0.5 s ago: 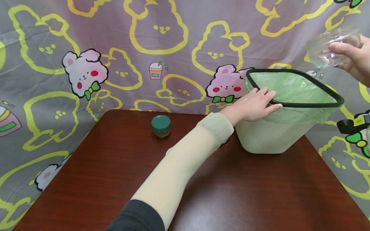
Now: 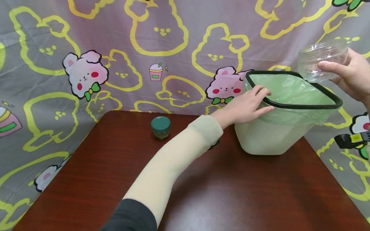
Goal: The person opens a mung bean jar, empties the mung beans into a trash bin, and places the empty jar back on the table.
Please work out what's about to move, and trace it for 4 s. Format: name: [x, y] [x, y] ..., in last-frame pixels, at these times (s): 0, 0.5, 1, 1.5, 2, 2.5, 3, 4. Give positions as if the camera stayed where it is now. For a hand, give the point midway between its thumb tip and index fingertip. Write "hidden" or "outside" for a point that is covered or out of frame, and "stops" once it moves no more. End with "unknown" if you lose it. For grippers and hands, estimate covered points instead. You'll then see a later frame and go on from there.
clear open jar: hidden [315, 70] [305, 75] [279, 83] [243, 103] [220, 119] [209, 123] [199, 130]
left hand: [273, 102] [247, 104] [224, 113] [200, 121] [185, 132] [171, 136] [162, 134] [143, 128]

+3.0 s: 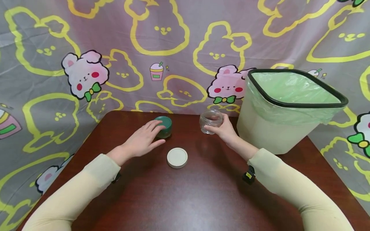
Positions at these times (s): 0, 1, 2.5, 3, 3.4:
clear open jar: [211, 122] [201, 129] [204, 129] stops
left hand: [164, 134] [145, 128] [145, 109] [156, 109] [166, 116]
right hand: [211, 121] [201, 129] [209, 124] [211, 126] [212, 129]

